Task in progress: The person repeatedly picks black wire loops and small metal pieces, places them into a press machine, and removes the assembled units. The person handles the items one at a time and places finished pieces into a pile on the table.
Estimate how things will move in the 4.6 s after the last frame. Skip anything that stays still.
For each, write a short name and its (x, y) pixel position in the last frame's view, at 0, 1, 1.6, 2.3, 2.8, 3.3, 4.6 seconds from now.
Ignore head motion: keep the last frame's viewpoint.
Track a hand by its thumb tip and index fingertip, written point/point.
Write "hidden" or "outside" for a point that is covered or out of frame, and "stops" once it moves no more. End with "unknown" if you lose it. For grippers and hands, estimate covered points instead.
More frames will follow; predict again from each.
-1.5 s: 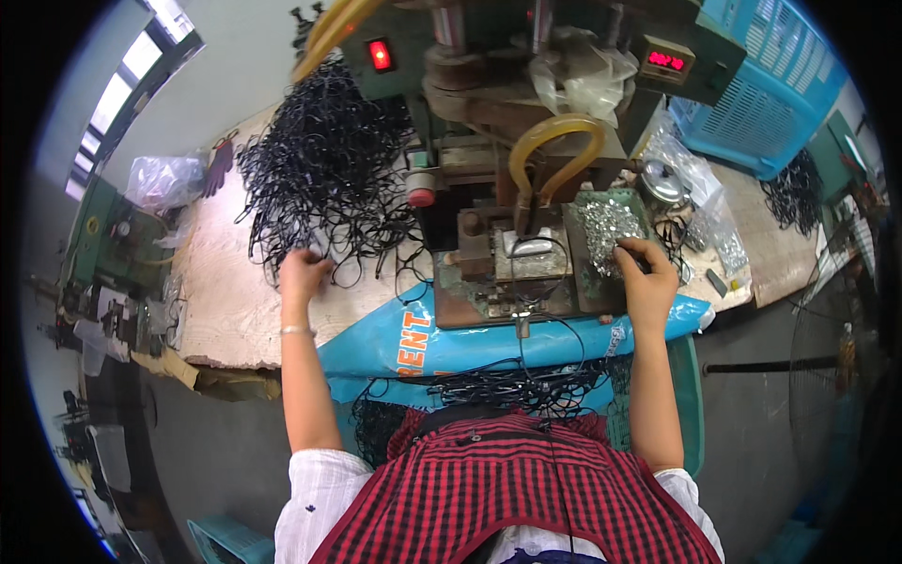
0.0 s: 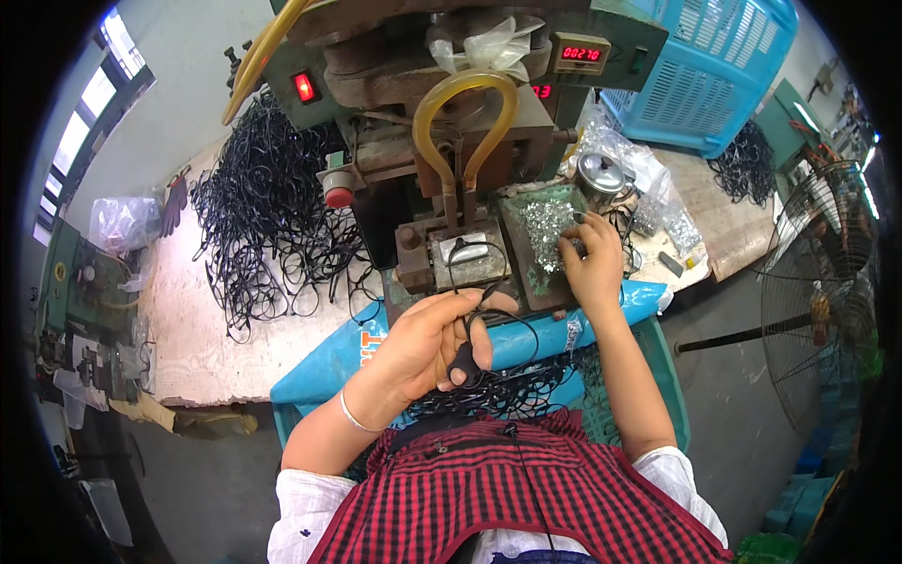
black eyeglass frame: (482, 303) (464, 298) (464, 298) hidden hidden hidden hidden
black eyeglass frame: hidden (291, 292) (246, 265) (479, 310) (501, 302) (440, 360) hidden
black eyeglass frame: hidden (233, 343) (233, 343) (233, 343) (233, 343) (236, 357) (480, 302)
left hand: (468, 289)/(507, 307) (297, 292)/(285, 282) (266, 270)/(288, 237) (466, 294)/(495, 308) (460, 320)/(476, 322) (229, 344)/(224, 357) (462, 326)/(461, 331)
right hand: (566, 241)/(573, 235) (561, 246)/(563, 240) (471, 238)/(491, 190) (563, 247)/(570, 241) (575, 229)/(577, 223) (560, 243)/(562, 234) (561, 241)/(568, 231)

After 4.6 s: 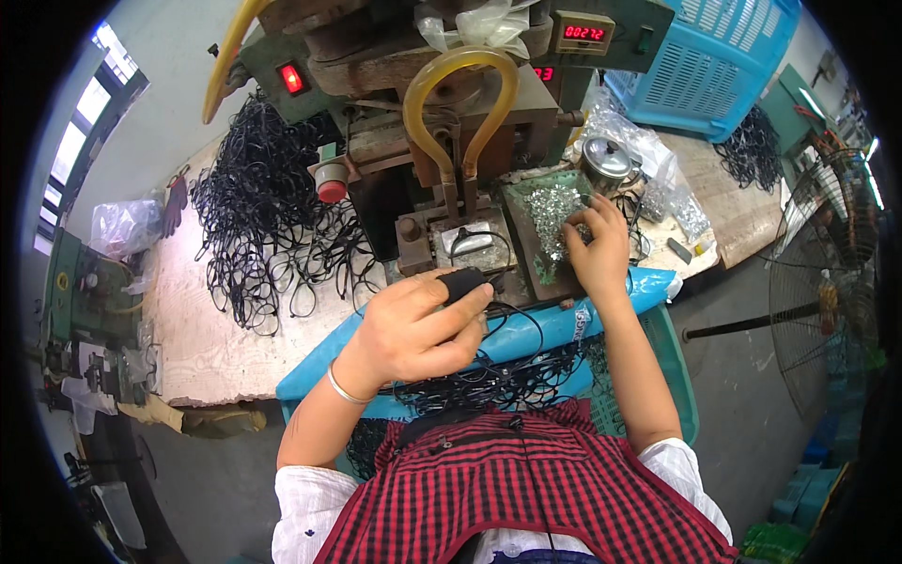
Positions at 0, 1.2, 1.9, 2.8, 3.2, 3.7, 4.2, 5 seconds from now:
black eyeglass frame: hidden (272, 266) (323, 241) (476, 298) (476, 298) (476, 298) hidden hidden
black eyeglass frame: hidden hidden hidden hidden (302, 238) (238, 241) (407, 290) (473, 291)
left hand: (468, 319)/(467, 324) (265, 251)/(265, 255) (344, 252)/(328, 247) (303, 250)/(301, 240) (316, 240)/(298, 226) (242, 248)/(231, 229) (408, 289)/(401, 290) (349, 290)/(351, 282)
right hand: (569, 228)/(576, 218) (525, 234)/(531, 201) (504, 246)/(507, 197) (573, 230)/(575, 221) (576, 242)/(577, 233) (487, 226)/(497, 183) (551, 240)/(555, 218) (582, 219)/(582, 210)

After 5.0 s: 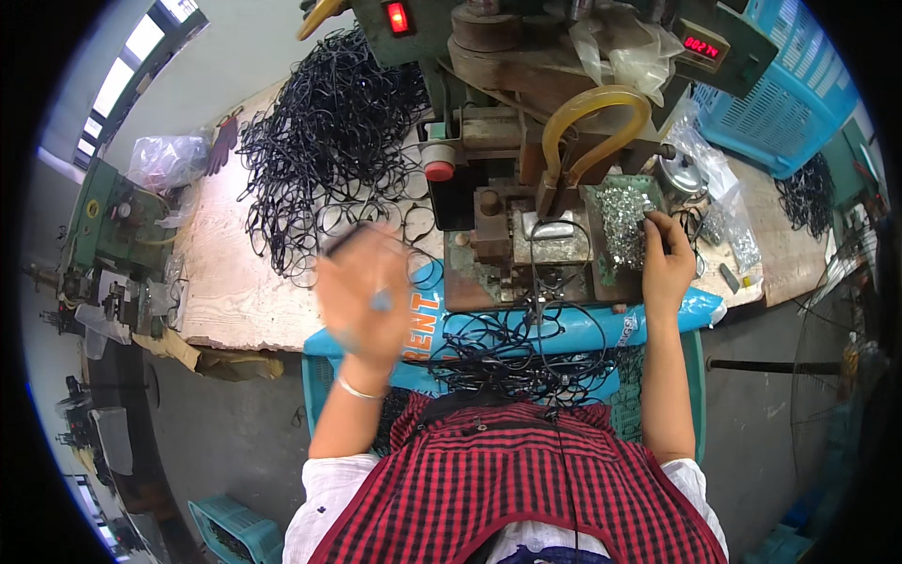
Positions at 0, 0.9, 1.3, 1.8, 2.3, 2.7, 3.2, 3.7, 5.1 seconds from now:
black eyeglass frame: hidden (356, 218) (388, 161) (544, 282) (536, 278) (536, 278) hidden hidden hidden
black eyeglass frame: hidden hidden hidden hidden hidden (351, 213) (348, 173) (558, 286) (538, 280)
left hand: (411, 256)/(416, 248) (359, 214)/(356, 214) (400, 167)/(382, 162) (540, 305)/(546, 304) (351, 234)/(353, 213) (350, 225)/(352, 211) (358, 176)/(352, 158) (539, 309)/(542, 309) (347, 220)/(345, 217)
right hand: (650, 226)/(651, 216) (561, 214)/(580, 172) (550, 224)/(574, 168) (626, 236)/(631, 229) (640, 224)/(644, 218) (632, 237)/(634, 225) (553, 213)/(577, 168) (632, 244)/(641, 234) (567, 213)/(578, 186)

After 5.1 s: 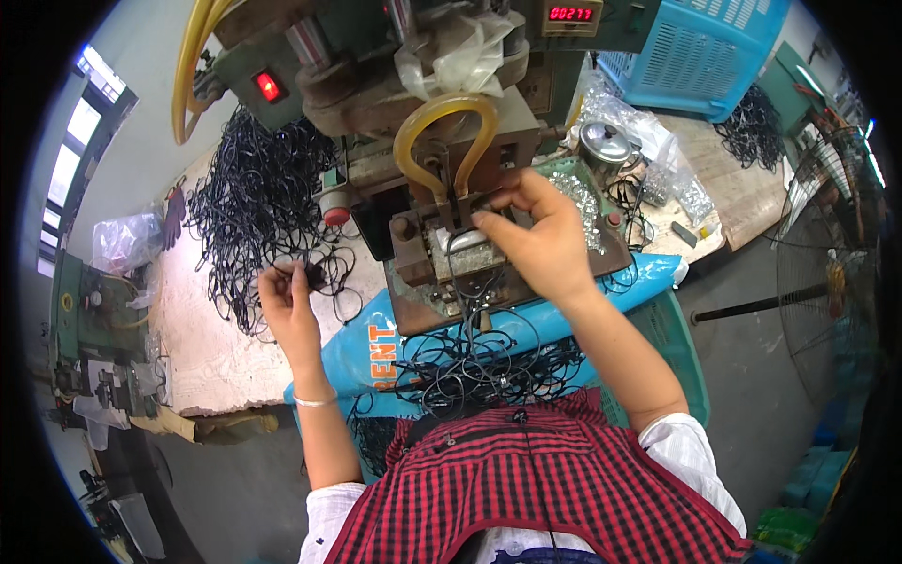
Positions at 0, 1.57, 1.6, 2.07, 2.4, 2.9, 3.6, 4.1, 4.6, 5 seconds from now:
black eyeglass frame: (293, 276) (470, 289) (470, 289) (470, 289) (470, 289) hidden hidden hidden hidden hidden
black eyeglass frame: hidden hidden hidden (314, 250) (282, 254) (401, 287) (469, 295) (469, 295) (469, 295) hidden
black eyeglass frame: hidden hidden hidden hidden hidden hidden (310, 313) (313, 308) (302, 287) (309, 285)
left hand: (292, 270)/(290, 268) (311, 224)/(289, 230) (316, 227)/(294, 235) (306, 240)/(304, 241) (280, 267)/(262, 260) (403, 305)/(397, 303) (400, 324)/(403, 312) (308, 322)/(305, 320) (310, 296)/(304, 293) (301, 289)/(316, 280)
right hand: (483, 219)/(488, 190) (560, 210)/(563, 201) (559, 211)/(561, 202) (507, 222)/(507, 197) (469, 225)/(487, 176) (561, 229)/(569, 212) (556, 221)/(564, 212) (566, 215)/(571, 208) (477, 221)/(480, 187) (476, 249)/(483, 186)

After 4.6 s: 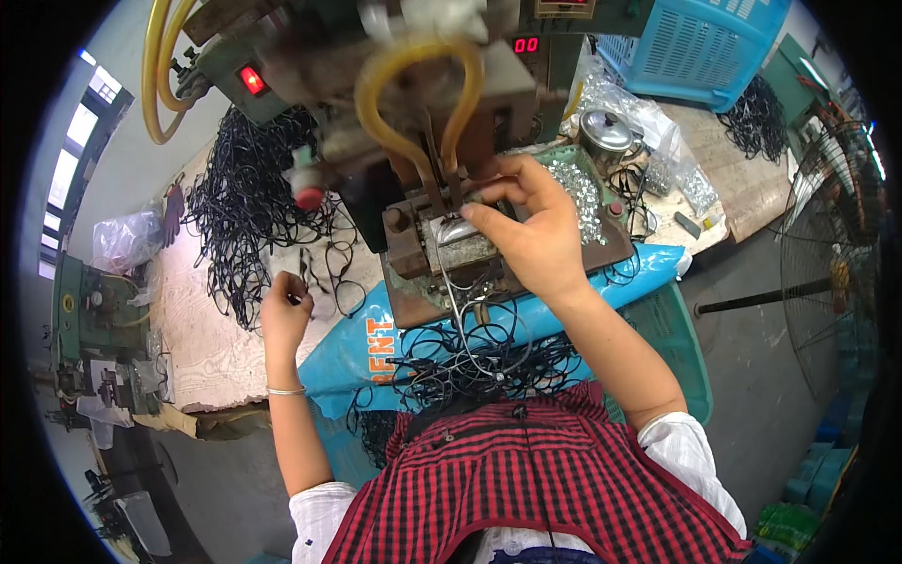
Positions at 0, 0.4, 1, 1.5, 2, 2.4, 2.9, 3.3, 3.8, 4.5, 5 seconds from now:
black eyeglass frame: (299, 282) (302, 280) (479, 280) (472, 280) (472, 280) hidden hidden hidden hidden hidden hidden
black eyeglass frame: hidden hidden hidden hidden hidden (297, 267) (298, 325) (319, 218) (479, 283) (481, 282) (464, 283)
left hand: (307, 292)/(302, 288) (295, 285)/(310, 275) (460, 288)/(479, 282) (306, 254)/(304, 250) (276, 243)/(272, 242) (305, 273)/(309, 264) (272, 291)/(269, 278) (300, 179)/(298, 173) (482, 317)/(463, 314) (483, 328)/(462, 319) (284, 263)/(275, 263)
right hand: (470, 212)/(473, 176) (469, 241)/(475, 175) (567, 203)/(574, 200) (570, 203)/(574, 194) (556, 215)/(555, 198) (468, 212)/(479, 164) (460, 214)/(472, 166) (465, 211)/(477, 164) (582, 235)/(590, 225) (541, 209)/(540, 194) (554, 190)/(557, 180)

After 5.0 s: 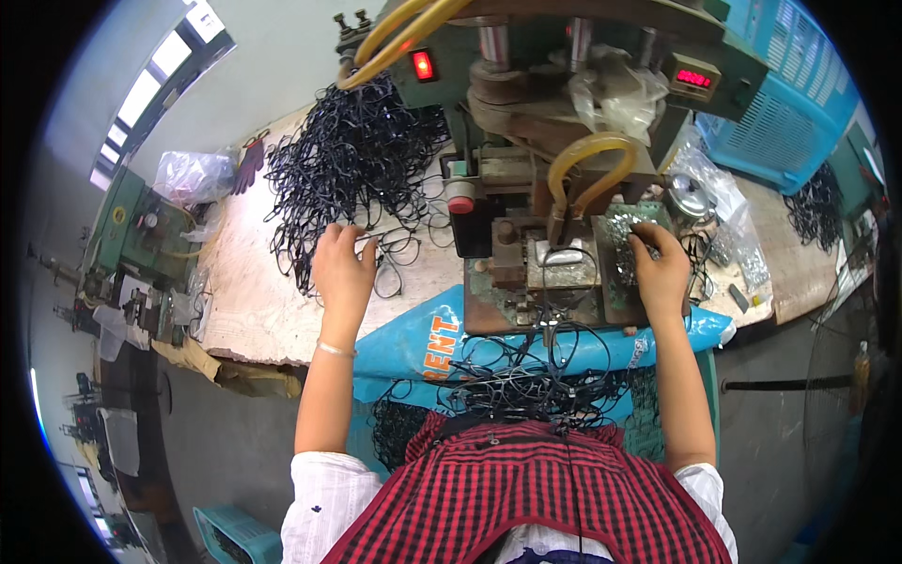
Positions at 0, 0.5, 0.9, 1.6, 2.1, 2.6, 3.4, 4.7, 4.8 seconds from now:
black eyeglass frame: hidden (388, 253) (427, 192) (561, 307) (542, 341) hidden hidden hidden hidden
black eyeglass frame: hidden hidden hidden (401, 269) (401, 269) (395, 268) (429, 196) (544, 300) (544, 300)
black eyeglass frame: hidden hidden hidden (449, 257) (449, 257) (449, 257) (449, 257) (386, 261) (385, 260)
left hand: (370, 240)/(361, 238) (380, 257)/(379, 246) (402, 203)/(393, 180) (548, 338)/(548, 332) (387, 248)/(380, 232) (416, 267)/(395, 265) (435, 207)/(418, 189) (388, 270)/(384, 251) (395, 279)/(394, 265)
right hand: (637, 241)/(640, 232) (591, 246)/(596, 219) (556, 245)/(582, 196) (647, 258)/(653, 254) (645, 251)/(648, 245) (634, 272)/(636, 261) (568, 260)/(585, 209) (629, 242)/(631, 237) (615, 238)/(616, 232)

